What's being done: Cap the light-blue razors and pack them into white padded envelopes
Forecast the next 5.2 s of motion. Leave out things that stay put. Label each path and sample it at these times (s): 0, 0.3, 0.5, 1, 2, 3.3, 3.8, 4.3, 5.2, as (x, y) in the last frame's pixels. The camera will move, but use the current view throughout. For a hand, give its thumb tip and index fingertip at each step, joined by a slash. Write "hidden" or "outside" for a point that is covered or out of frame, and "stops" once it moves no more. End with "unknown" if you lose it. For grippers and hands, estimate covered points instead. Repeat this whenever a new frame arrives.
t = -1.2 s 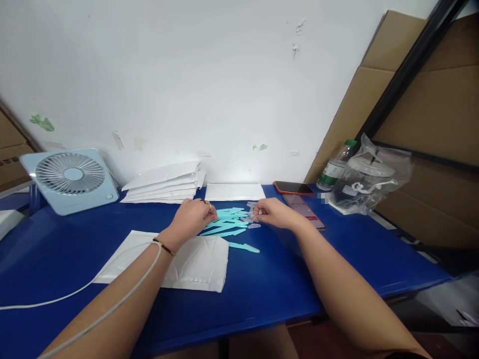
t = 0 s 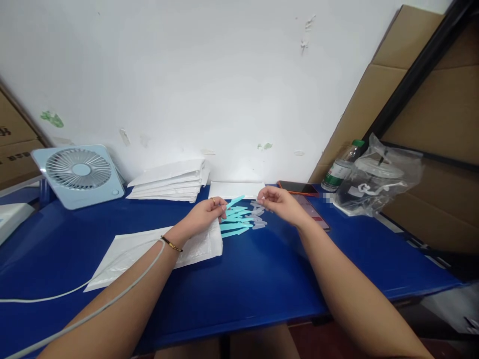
left hand: (229, 207)/(229, 212) (231, 209)/(231, 213) (233, 213)/(232, 217) (233, 213)/(231, 217) (238, 235)/(235, 235) (234, 231)/(233, 232) (227, 229)/(224, 232) (226, 229)/(223, 232) (234, 230)/(229, 235)
right hand: (259, 202)/(259, 199) (259, 199)/(258, 202) (260, 199)/(258, 198) (257, 203)/(255, 198) (264, 221)/(262, 220) (263, 225)/(258, 226) (268, 223)/(263, 225) (273, 235)/(265, 231) (256, 230)/(248, 230)

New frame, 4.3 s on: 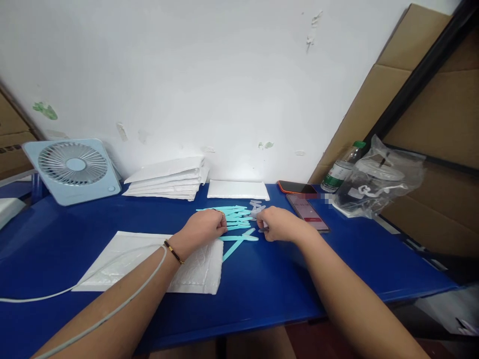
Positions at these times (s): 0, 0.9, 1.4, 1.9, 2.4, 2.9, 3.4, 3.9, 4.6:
left hand: (225, 228)/(222, 232) (233, 230)/(228, 234) (223, 224)/(222, 227) (223, 218)/(220, 224) (223, 208)/(219, 219) (224, 211)/(218, 221) (226, 219)/(228, 218) (227, 212)/(222, 220) (227, 212)/(225, 217)
right hand: (273, 235)/(264, 231) (255, 230)/(247, 229) (258, 218)/(253, 214) (260, 214)/(258, 215) (260, 207)/(254, 208) (256, 211)/(250, 211) (264, 211)/(257, 210) (263, 216)/(261, 213) (254, 215)/(250, 213)

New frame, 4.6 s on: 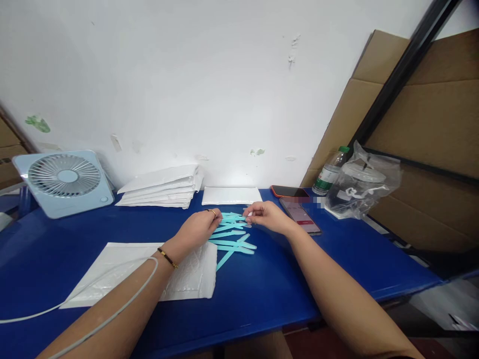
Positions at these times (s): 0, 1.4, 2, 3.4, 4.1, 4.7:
left hand: (221, 218)/(219, 224) (221, 224)/(218, 226) (215, 224)/(213, 227) (222, 211)/(215, 228) (219, 227)/(219, 229) (225, 227)/(222, 234)
right hand: (247, 221)/(244, 218) (248, 226)/(247, 223) (264, 221)/(264, 218) (245, 219)/(248, 216) (245, 228)/(245, 228) (245, 228)/(241, 227)

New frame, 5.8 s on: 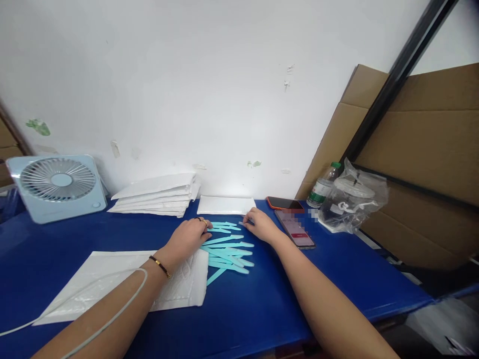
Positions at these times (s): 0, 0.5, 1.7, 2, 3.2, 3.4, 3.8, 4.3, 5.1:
left hand: (212, 233)/(212, 231) (211, 233)/(208, 235) (213, 231)/(216, 226) (213, 232)/(210, 235) (216, 232)/(213, 232) (216, 231)/(219, 222) (219, 235)/(220, 228) (222, 236)/(224, 226) (213, 285)/(214, 228)
right hand: (246, 224)/(244, 225) (247, 233)/(246, 232) (257, 224)/(254, 224) (252, 226)/(248, 223) (248, 222)/(245, 219) (250, 221)/(245, 218) (245, 230)/(240, 230) (242, 228)/(239, 228) (233, 262)/(221, 247)

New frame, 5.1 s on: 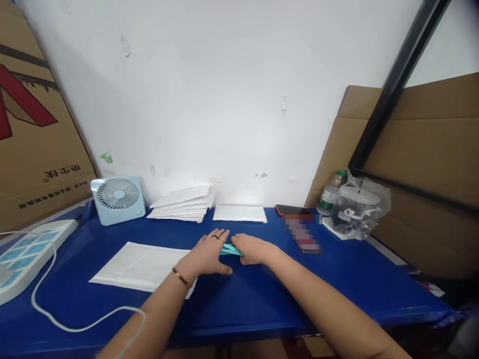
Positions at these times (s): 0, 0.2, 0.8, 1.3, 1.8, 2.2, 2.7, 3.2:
bunch of light-blue razors: (230, 249) (236, 253) (238, 243) (242, 250) (260, 271) (265, 286) (279, 271) (280, 264)
white padded envelope: (148, 268) (148, 268) (148, 268) (148, 268) (148, 268) (148, 268) (148, 271) (186, 261)
left hand: (226, 275)/(227, 231) (236, 270)/(239, 230) (249, 245)/(245, 251) (251, 261)/(250, 246) (268, 319)/(247, 324) (275, 346)/(253, 333) (147, 289)/(173, 254) (211, 278)/(207, 225)
right hand: (243, 259)/(233, 247) (242, 261)/(233, 247) (235, 221)/(228, 221) (232, 241)/(231, 241) (258, 274)/(247, 261) (262, 312)/(247, 278) (278, 238)/(282, 245) (282, 232)/(287, 242)

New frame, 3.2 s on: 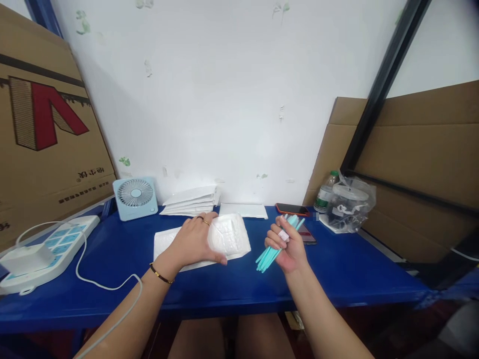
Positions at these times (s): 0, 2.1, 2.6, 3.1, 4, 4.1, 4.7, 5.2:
white padded envelope: (202, 242) (231, 235) (232, 234) (235, 231) (234, 228) (233, 237) (228, 226) (191, 190)
left hand: (223, 257)/(217, 216) (239, 230)/(240, 211) (239, 247)/(232, 229) (242, 251)/(237, 235) (210, 233)/(220, 233) (211, 240)/(221, 242) (204, 227)/(210, 224) (183, 198)/(179, 190)
right hand: (280, 218)/(284, 226) (288, 283)/(281, 293) unknown

